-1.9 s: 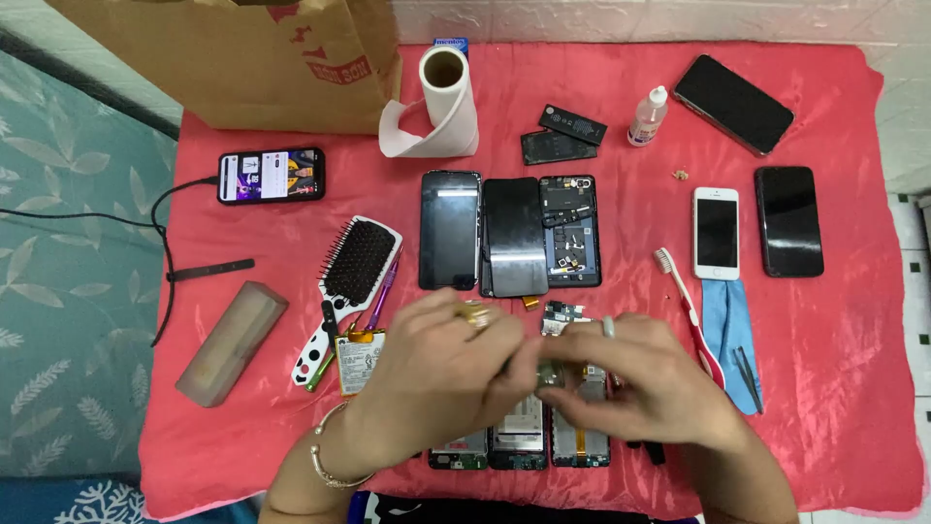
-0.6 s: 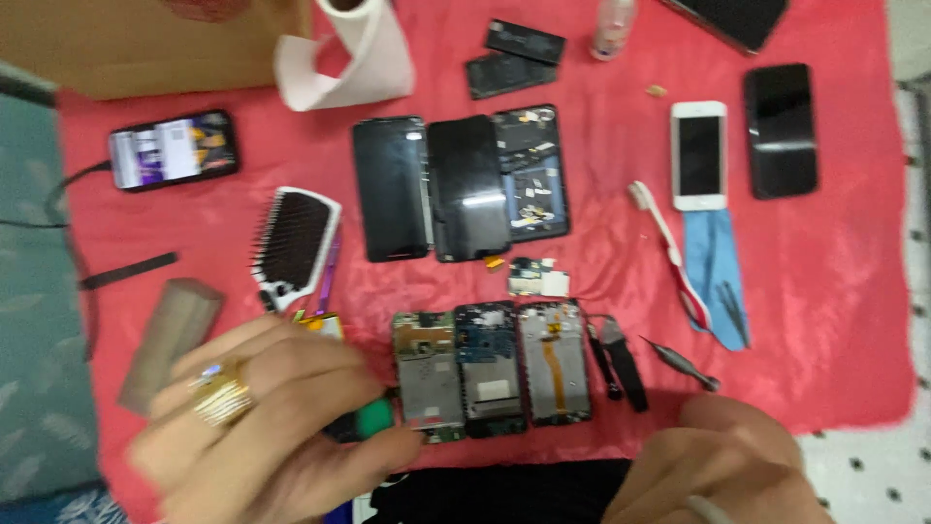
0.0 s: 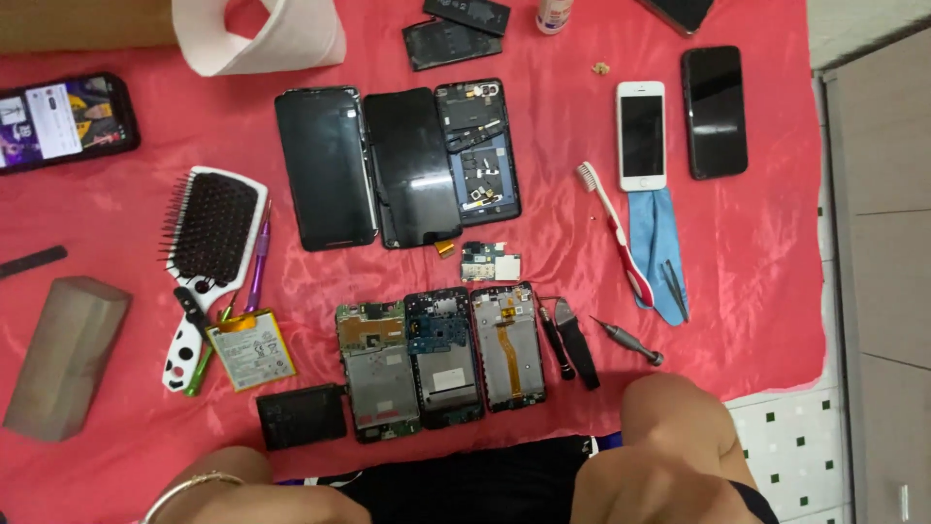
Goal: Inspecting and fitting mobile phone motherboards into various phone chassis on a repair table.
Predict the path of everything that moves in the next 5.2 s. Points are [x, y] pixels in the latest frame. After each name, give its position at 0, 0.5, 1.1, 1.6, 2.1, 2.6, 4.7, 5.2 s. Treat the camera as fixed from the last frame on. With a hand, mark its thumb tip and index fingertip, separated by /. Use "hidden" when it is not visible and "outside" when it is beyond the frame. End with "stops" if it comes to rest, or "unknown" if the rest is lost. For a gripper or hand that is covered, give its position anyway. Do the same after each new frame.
small glass bottle with green cap: hidden hidden hidden outside [285, 108] [310, 57] [307, 129] hidden

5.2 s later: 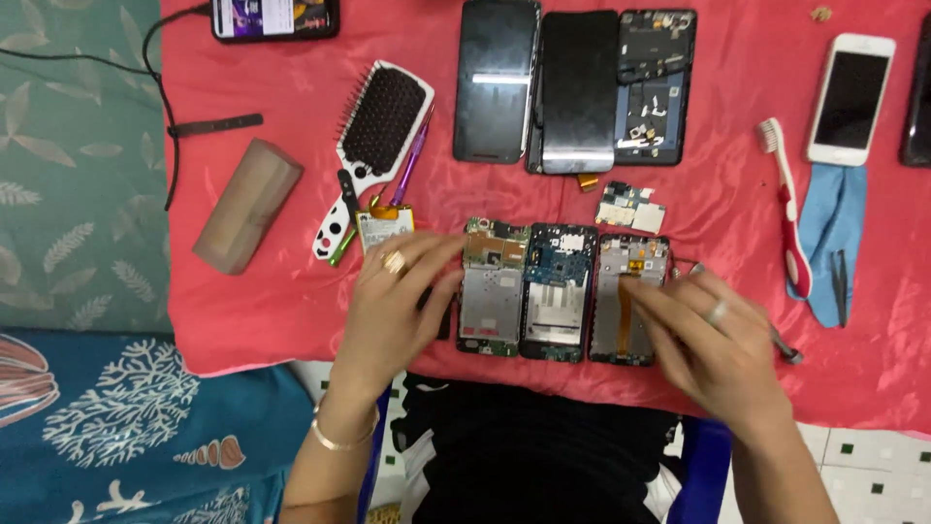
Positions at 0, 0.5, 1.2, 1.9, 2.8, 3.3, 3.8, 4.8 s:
phone chassis with green and copper board: [492, 288] [492, 288] [484, 291] [486, 291] [487, 292] [488, 276] [489, 276] [493, 318]
left hand: [458, 275]/[466, 242] [481, 278]/[475, 217] [477, 279]/[473, 224] [481, 281]/[481, 225] [482, 276]/[478, 225] [485, 260]/[478, 209] [485, 262]/[478, 208] [532, 270]/[538, 223]
right hand: [639, 308]/[633, 286] [563, 296]/[554, 265] [564, 287]/[550, 257] [563, 287]/[550, 256] [565, 292]/[550, 260] [566, 287]/[555, 255] [574, 273]/[561, 241] [570, 269]/[562, 239]

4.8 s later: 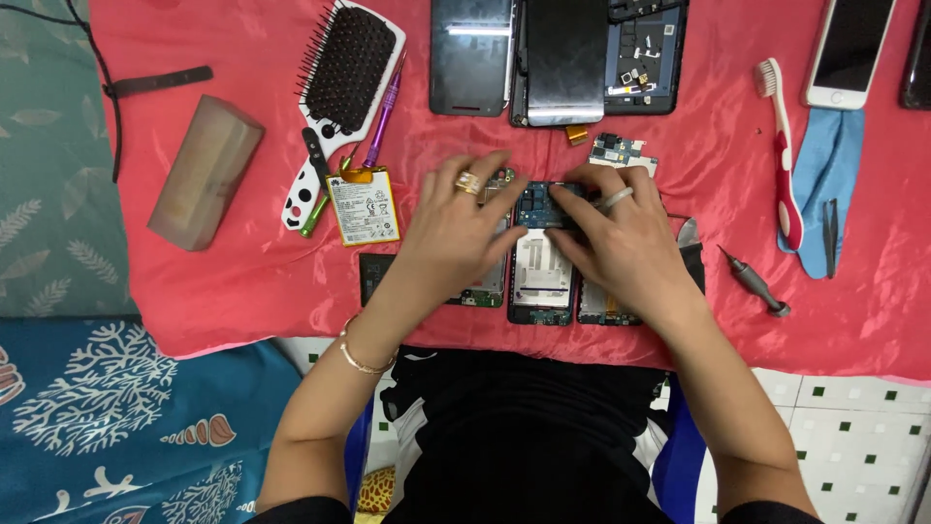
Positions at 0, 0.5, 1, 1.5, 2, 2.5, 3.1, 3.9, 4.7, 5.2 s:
left hand: [522, 228]/[527, 176] [531, 231]/[538, 177] [535, 227]/[541, 172] [542, 222]/[553, 197] [544, 220]/[547, 211] [544, 221]/[549, 210] [554, 242]/[558, 215] [562, 253]/[570, 210] [526, 297]/[532, 263] [575, 341]/[582, 309]
right hand: [562, 226]/[554, 192] [583, 209]/[580, 173] [601, 206]/[585, 204] [604, 204]/[590, 206] [600, 205]/[589, 202] [584, 207]/[585, 196] [583, 208]/[587, 200] [634, 173]/[655, 137] [636, 177]/[646, 138] [633, 191]/[642, 131]

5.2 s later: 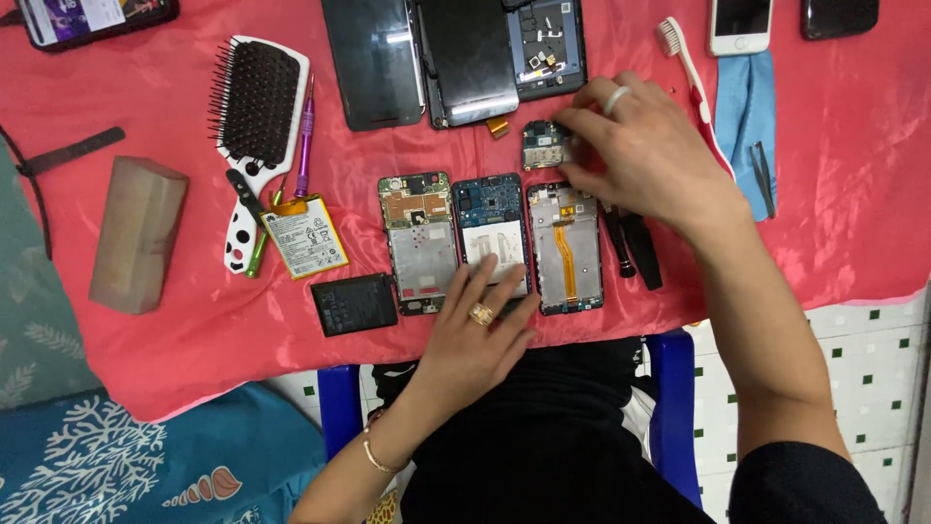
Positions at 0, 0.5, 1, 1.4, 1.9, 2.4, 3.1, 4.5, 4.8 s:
phone motherboard with silver shields: [553, 144] [564, 202] [561, 204] [562, 202] [562, 205] [558, 205] [559, 203] [551, 55] [569, 52]
left hand: [536, 329]/[536, 297] [551, 332]/[549, 301] [555, 332]/[555, 303] [552, 326]/[556, 301] [551, 323]/[556, 302] [549, 325]/[555, 302] [552, 327]/[554, 302] [544, 138]/[520, 124] [599, 140]/[577, 71]
right hand: [562, 173]/[558, 113] [577, 222]/[572, 174] [572, 228]/[566, 181] [573, 222]/[569, 178] [579, 216]/[568, 175] [576, 219]/[564, 178] [574, 198]/[580, 190] [629, 81]/[621, 80] [658, 28]/[663, 78]

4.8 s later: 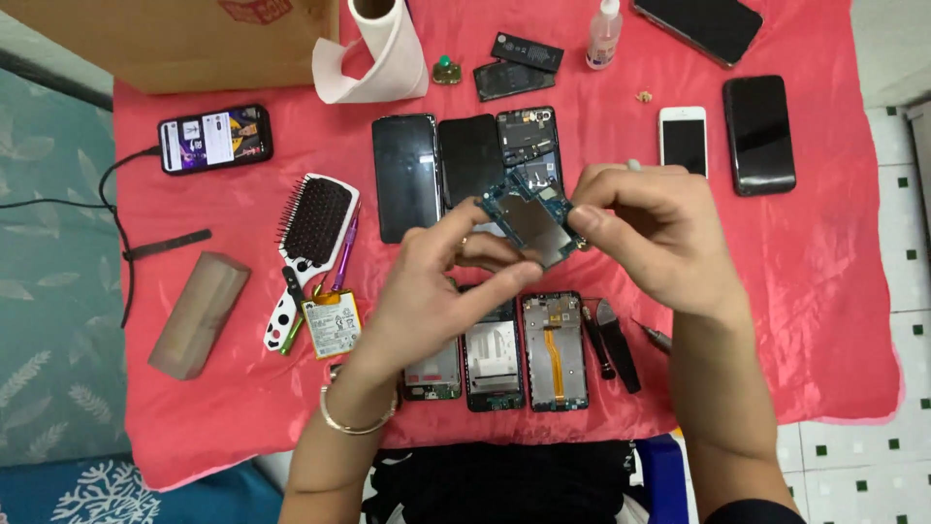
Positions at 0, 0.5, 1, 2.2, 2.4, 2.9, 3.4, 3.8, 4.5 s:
phone motherboard with silver shields: [529, 215] [545, 229] [535, 239] [539, 240] [538, 251] [543, 260] [529, 231] [520, 223] [512, 194]
left hand: [539, 274]/[528, 232] [516, 271]/[509, 199] [509, 293]/[482, 208] [504, 250]/[493, 236] [507, 257]/[499, 251] [510, 265]/[504, 252] [495, 244]/[481, 196] [471, 250]/[468, 187] [481, 221]/[465, 230]
right hand: [570, 215]/[579, 239] [585, 186]/[594, 218] [546, 292]/[552, 188] [530, 246]/[537, 222] [546, 264]/[541, 226] [556, 262]/[548, 239] [528, 268]/[543, 232] [537, 246]/[539, 219] [530, 217]/[519, 209]

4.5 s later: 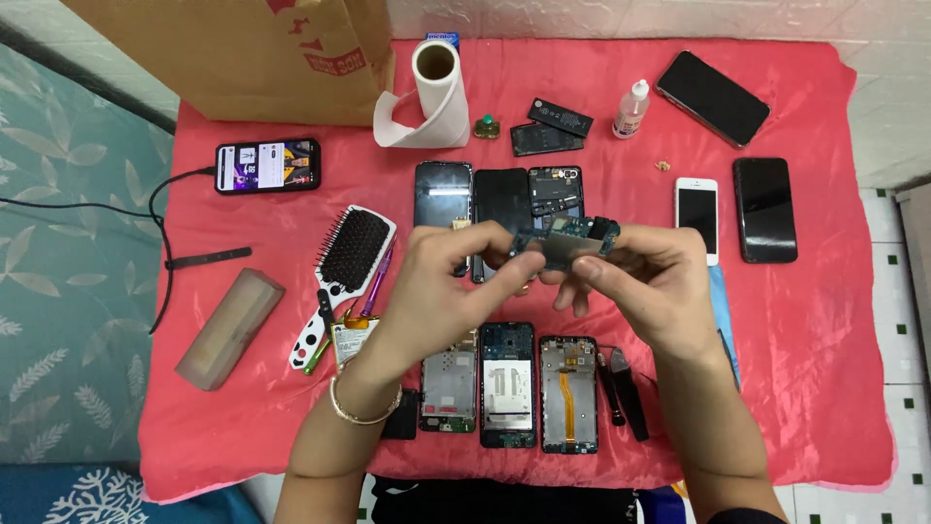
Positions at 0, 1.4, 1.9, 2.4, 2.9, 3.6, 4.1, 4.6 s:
phone motherboard with silver shields: [564, 243] [558, 229] [569, 227] [567, 230] [561, 239] [550, 259] [515, 247] [528, 271]
left hand: [538, 264]/[522, 271] [542, 241]/[554, 267] [554, 243]/[559, 268] [552, 245]/[556, 271] [551, 258]/[553, 228] [548, 277]/[549, 252] [529, 266]/[520, 232] [552, 285]/[553, 266]
right hand: [576, 264]/[566, 256] [597, 267]/[613, 176] [580, 245]/[578, 243] [579, 250]/[579, 248] [574, 260]/[581, 252] [579, 286]/[578, 267] [646, 307]/[657, 313] [621, 390]/[642, 378]

